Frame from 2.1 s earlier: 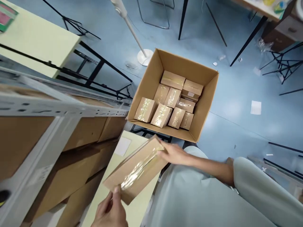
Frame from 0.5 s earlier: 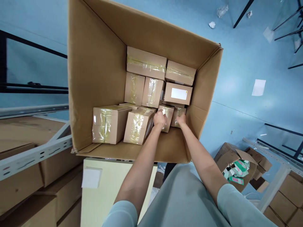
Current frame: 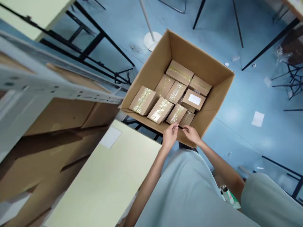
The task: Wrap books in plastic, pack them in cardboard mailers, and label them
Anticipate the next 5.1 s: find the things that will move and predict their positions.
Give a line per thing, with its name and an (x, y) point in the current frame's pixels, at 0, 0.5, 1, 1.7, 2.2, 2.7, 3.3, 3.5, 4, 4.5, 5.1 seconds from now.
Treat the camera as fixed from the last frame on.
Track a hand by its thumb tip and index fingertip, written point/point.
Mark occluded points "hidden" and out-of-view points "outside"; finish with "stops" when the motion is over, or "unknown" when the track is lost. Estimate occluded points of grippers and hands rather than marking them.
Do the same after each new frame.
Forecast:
small taped cardboard parcel with white label: (194, 100) (194, 100) (194, 100) (194, 101) (188, 120) (188, 121) (186, 126) (186, 126) hidden hidden hidden
left hand: (177, 127)/(178, 123) (169, 150)/(171, 144) (182, 105)/(179, 102) (186, 106)/(183, 107) (184, 123)/(183, 122) (183, 121)/(182, 120) (127, 194)/(138, 181) outside outside outside outside
right hand: (183, 129)/(181, 127) (183, 136)/(185, 131) unknown

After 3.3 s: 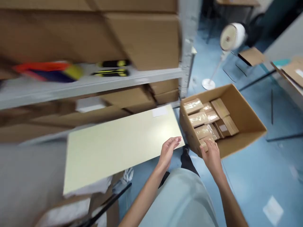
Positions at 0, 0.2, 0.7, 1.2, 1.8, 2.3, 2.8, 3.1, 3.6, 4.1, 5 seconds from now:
pink book with rainbow-framed picture: hidden hidden hidden hidden outside outside outside outside outside outside (21, 211)
left hand: (179, 138)/(180, 140) (119, 175)/(130, 169) outside outside unknown
right hand: (202, 145)/(202, 141) (161, 166)/(165, 153) outside/(59, 204) outside unknown

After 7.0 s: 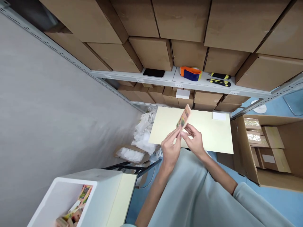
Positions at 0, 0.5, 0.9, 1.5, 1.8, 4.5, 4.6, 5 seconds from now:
pink book with rainbow-framed picture: (184, 117) (187, 121) (189, 121) (188, 117) (198, 119) (164, 116) stops
left hand: (180, 133)/(182, 127) (177, 129)/(176, 129) (183, 129)/(180, 129) (181, 125)/(180, 125) (193, 132)/(195, 132) unknown
right hand: (181, 131)/(182, 124) (193, 125)/(191, 128) (195, 124)/(191, 125) (194, 120)/(192, 117) (194, 117)/(189, 116) (142, 138)/(144, 138) (143, 137)/(144, 136) (143, 147)/(145, 146)

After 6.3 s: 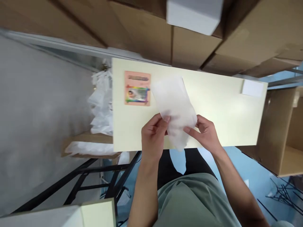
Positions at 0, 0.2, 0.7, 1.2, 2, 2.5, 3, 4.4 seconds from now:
pink book with rainbow-framed picture: (137, 88) (137, 88) (137, 88) (137, 88) (137, 88) (137, 88) (137, 88) (190, 98)
translucent white plastic wrapping sheet: (174, 110) (222, 116) (220, 106) (218, 102) (209, 108) (207, 108) (198, 111) (219, 99)
left hand: (170, 116)/(170, 114) (211, 109)/(206, 110) (209, 107)/(206, 101) (216, 114)/(216, 115) (192, 116)/(189, 109) (199, 95)/(200, 91) (177, 121)/(172, 118) (174, 124)/(172, 118)
right hand: (182, 129)/(184, 126) (219, 126)/(218, 121) (219, 114)/(220, 112) (222, 112)/(220, 114) (220, 113)/(221, 115) (221, 116)/(219, 119) (209, 93)/(205, 96) (207, 106)/(205, 104)

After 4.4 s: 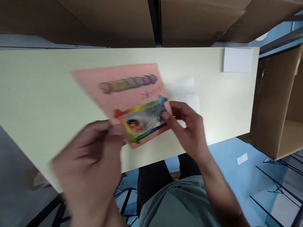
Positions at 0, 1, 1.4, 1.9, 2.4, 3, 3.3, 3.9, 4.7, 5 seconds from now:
pink book with rainbow-framed picture: (130, 103) (178, 108) (148, 116) (148, 117) (106, 136) outside outside outside outside outside
translucent white plastic wrapping sheet: (182, 95) (158, 107) (142, 114) (138, 118) (85, 137) outside outside outside outside outside
left hand: (119, 149)/(116, 138) (175, 121)/(175, 115) (133, 129)/(144, 130) (127, 129)/(124, 128) (62, 145)/(83, 135) outside outside outside outside outside
right hand: (162, 113)/(160, 107) (198, 108)/(195, 109) (143, 133)/(137, 128) (160, 118)/(161, 111) (81, 142)/(107, 138) outside outside (6, 91)/(6, 69) unknown

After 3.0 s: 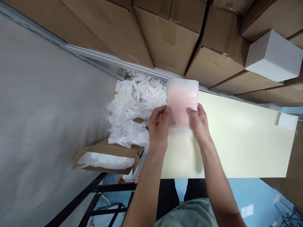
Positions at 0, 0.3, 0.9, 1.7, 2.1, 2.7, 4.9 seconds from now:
pink book with rainbow-framed picture: (182, 107) (183, 104) (185, 101) (193, 110) stops
translucent white plastic wrapping sheet: (182, 106) (183, 102) (185, 99) (193, 110) stops
flattened brown cardboard mailer: hidden hidden hidden outside outside outside (284, 166)
right hand: (188, 106)/(189, 106) (186, 107)/(189, 100) (189, 107)/(192, 98) unknown

